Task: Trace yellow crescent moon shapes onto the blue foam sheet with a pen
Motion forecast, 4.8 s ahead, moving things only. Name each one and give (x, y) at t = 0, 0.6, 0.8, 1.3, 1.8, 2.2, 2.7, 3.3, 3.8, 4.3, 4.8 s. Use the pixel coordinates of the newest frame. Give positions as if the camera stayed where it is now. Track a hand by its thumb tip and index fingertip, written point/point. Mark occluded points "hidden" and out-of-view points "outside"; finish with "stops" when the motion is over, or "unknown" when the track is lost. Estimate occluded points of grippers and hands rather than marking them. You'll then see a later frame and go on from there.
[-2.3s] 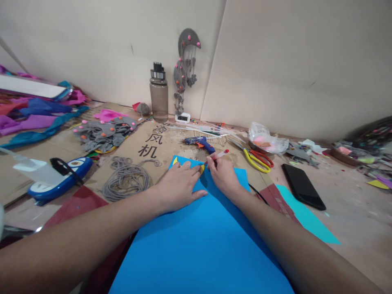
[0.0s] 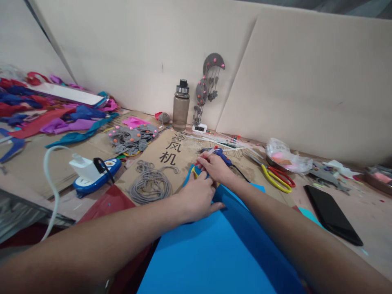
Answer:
pen with red ends: (207, 155) (229, 151) (243, 162) (245, 161) (224, 157) (209, 154) (208, 154) (208, 154) (208, 155) (208, 155) (233, 159)
yellow crescent moon template: (197, 175) (206, 180) (206, 180) (205, 179) (204, 178) (197, 175) (196, 176) (196, 175) (196, 176) (196, 176) (207, 180)
right hand: (198, 159)/(197, 163) (221, 148)/(218, 154) (235, 154)/(231, 159) (233, 156)/(230, 160) (212, 157)/(210, 162) (200, 158)/(199, 163) (199, 159)/(198, 163) (199, 159)/(198, 163) (199, 158)/(199, 163) (200, 159)/(199, 164) (220, 157)/(218, 163)

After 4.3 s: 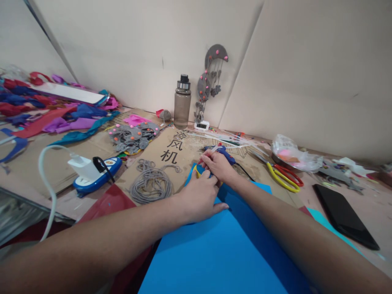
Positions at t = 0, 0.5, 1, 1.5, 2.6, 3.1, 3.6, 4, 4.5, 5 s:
pen with red ends: (210, 153) (237, 157) (291, 179) (299, 175) (302, 171) (300, 175) (290, 212) (283, 182) (287, 183) (288, 185)
yellow crescent moon template: (198, 175) (209, 179) (213, 180) (243, 193) (251, 194) stops
left hand: (230, 207)/(221, 186) (230, 207)/(219, 187) (229, 204)/(221, 189) (267, 227)/(251, 210) (277, 230)/(262, 207) (275, 230)/(260, 213) (275, 231)/(261, 212) (275, 231)/(260, 211) (277, 232)/(258, 213) (274, 231)/(254, 210)
right hand: (202, 157)/(201, 162) (223, 156)/(221, 161) (276, 171)/(268, 173) (286, 170)/(277, 173) (293, 166)/(280, 170) (284, 170)/(276, 172) (284, 207)/(278, 203) (289, 187)/(277, 180) (269, 174)/(263, 173) (275, 174)/(271, 175)

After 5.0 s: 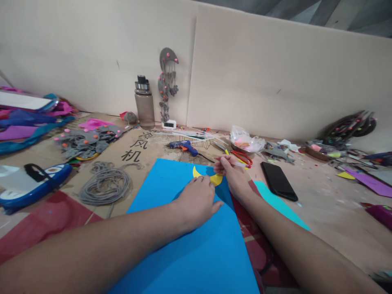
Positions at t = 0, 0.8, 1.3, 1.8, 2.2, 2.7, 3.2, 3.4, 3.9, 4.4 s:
pen with red ends: (233, 164) (241, 162) (238, 163) (239, 163) (229, 159) (216, 154) (209, 156) (209, 155) (217, 153) (236, 146)
yellow crescent moon template: (208, 178) (207, 177) (207, 177) (207, 178) (207, 178) (205, 178) (197, 175) (198, 176) (202, 177) (205, 177)
left hand: (223, 203)/(211, 190) (222, 202)/(210, 188) (222, 203)/(210, 188) (222, 202)/(210, 188) (222, 202)/(209, 187) (227, 208)/(211, 188) (232, 217)/(211, 187) stops
right hand: (223, 156)/(221, 159) (230, 153)/(229, 157) (226, 155)/(224, 159) (228, 155)/(225, 159) unknown

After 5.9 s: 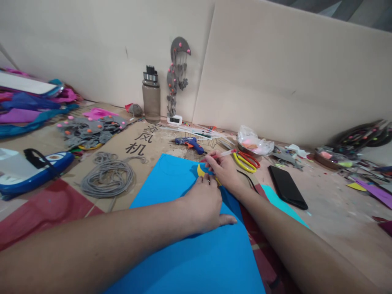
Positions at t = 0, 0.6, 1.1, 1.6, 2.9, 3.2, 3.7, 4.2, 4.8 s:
pen with red ends: (219, 156) (222, 154) (218, 158) (214, 164) (234, 153) (227, 155) (237, 148) (211, 161) (210, 161)
yellow crescent moon template: (205, 174) (207, 175) (204, 175) (200, 181) (206, 182) (206, 182) (206, 183) (200, 181) (197, 179)
left hand: (238, 222)/(216, 186) (238, 221)/(216, 183) (236, 220)/(216, 183) (237, 233)/(215, 190) (227, 224)/(210, 191) stops
right hand: (207, 155)/(207, 161) (211, 152)/(211, 157) (208, 155)/(205, 159) (202, 163)/(200, 166) (220, 148)/(218, 152) (212, 152)/(211, 157) (229, 143)/(227, 148) (197, 161)/(196, 165) (197, 162)/(196, 168)

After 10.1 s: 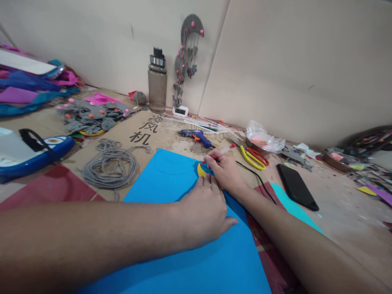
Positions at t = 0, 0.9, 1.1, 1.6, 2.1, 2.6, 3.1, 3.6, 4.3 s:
pen with red ends: (219, 154) (218, 155) (217, 155) (220, 154) (245, 157) (244, 168) stops
yellow crescent moon template: (204, 174) (209, 177) (210, 177) (212, 177) (215, 177) (212, 177) (214, 181) (215, 182) (209, 178)
left hand: (236, 221)/(219, 187) (236, 220)/(218, 186) (235, 220)/(218, 185) (235, 220)/(218, 184) (235, 219)/(218, 186) (232, 202)/(218, 188) (208, 172)/(213, 173) (206, 175)/(210, 178) (255, 237)/(228, 198)
right hand: (207, 156)/(205, 161) (208, 159)/(208, 165) (208, 160)/(209, 166) (209, 161)/(211, 166) (228, 155)/(226, 158) (230, 165)/(226, 166) stops

